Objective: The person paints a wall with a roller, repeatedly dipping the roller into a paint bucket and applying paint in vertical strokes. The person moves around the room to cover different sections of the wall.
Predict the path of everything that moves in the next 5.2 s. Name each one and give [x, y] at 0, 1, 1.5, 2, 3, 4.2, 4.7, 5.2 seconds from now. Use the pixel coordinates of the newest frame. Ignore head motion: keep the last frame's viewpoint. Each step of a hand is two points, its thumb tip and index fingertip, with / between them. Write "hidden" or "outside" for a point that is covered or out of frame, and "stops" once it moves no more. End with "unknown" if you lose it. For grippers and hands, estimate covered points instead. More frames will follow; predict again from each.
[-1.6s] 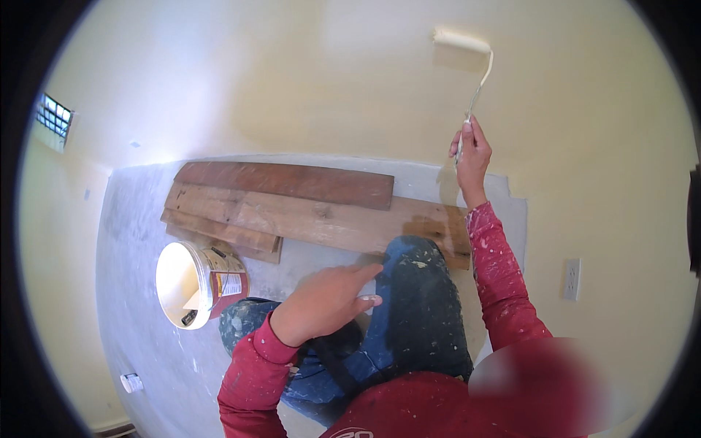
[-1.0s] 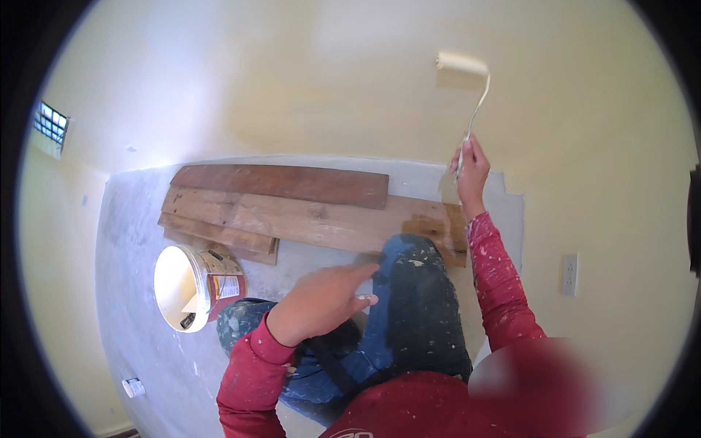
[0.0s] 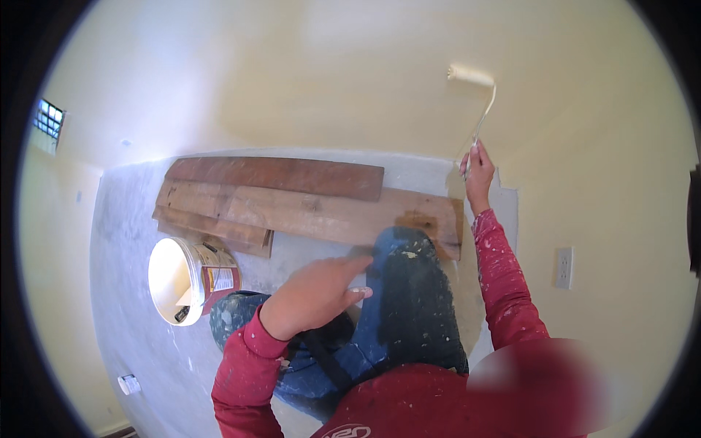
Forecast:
small paint roller: [484, 96] [462, 114] [469, 76] [465, 67] [449, 71] [430, 50] [433, 104] [462, 67]
right hand: [474, 147]/[473, 137] [457, 159]/[455, 150] [457, 134]/[456, 124] [454, 123]/[452, 112] [437, 126]/[437, 115] [417, 111]/[416, 99] [424, 155]/[425, 145] [451, 124]/[449, 114]

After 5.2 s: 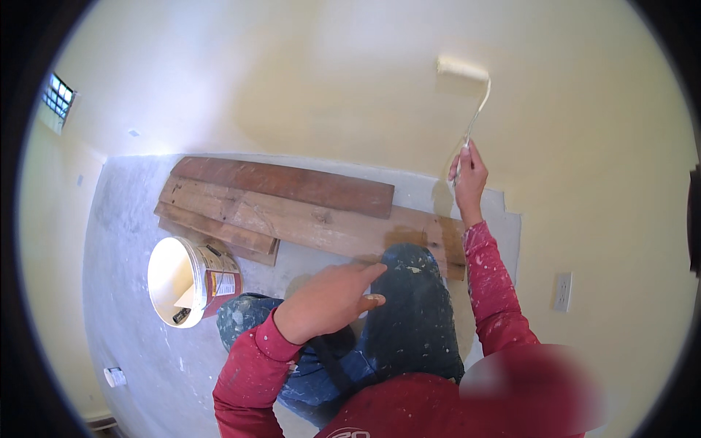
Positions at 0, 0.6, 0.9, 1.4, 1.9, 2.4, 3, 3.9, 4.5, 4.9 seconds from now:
small paint roller: [479, 94] [479, 107] [510, 103] [486, 153] [456, 147] [468, 75] [465, 157] [613, 362] hidden hidden
left hand: [382, 302]/[382, 266] [383, 299]/[382, 263] [382, 302]/[381, 268] [380, 301]/[379, 269] [380, 302]/[379, 268] [391, 296]/[391, 274] [395, 302]/[386, 301] [268, 425]/[277, 410] [190, 375]/[206, 372] [203, 387]/[211, 387]
right hand: [466, 149]/[463, 138] [468, 161]/[467, 151] [494, 156]/[492, 145] [477, 194]/[478, 187] [449, 191]/[448, 182] [453, 135]/[452, 124] [454, 212]/[451, 203] outside/[556, 435] unknown

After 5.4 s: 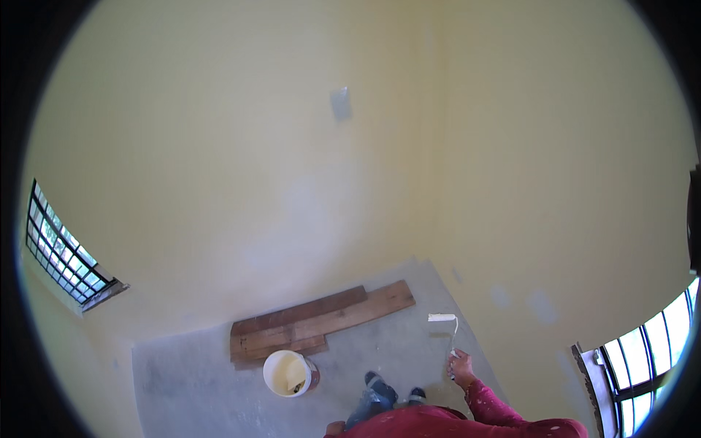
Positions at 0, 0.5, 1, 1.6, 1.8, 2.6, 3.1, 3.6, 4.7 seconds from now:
small paint roller: [451, 328] [449, 270] [446, 119] [433, 114] [419, 138] [407, 143] [403, 137] [407, 129] [408, 138]
left hand: [346, 418]/[349, 418] [341, 396]/[345, 397] [295, 339]/[296, 336] [356, 353]/[357, 351] [362, 351]/[363, 349] [371, 349]/[369, 347] stops
right hand: [450, 353]/[450, 348] [441, 307]/[444, 299] [437, 160]/[445, 151] [434, 149]/[435, 143] [425, 168]/[423, 164] [417, 166]/[414, 162] [413, 162]/[410, 158] [418, 157]/[415, 154] [418, 163]/[415, 160]

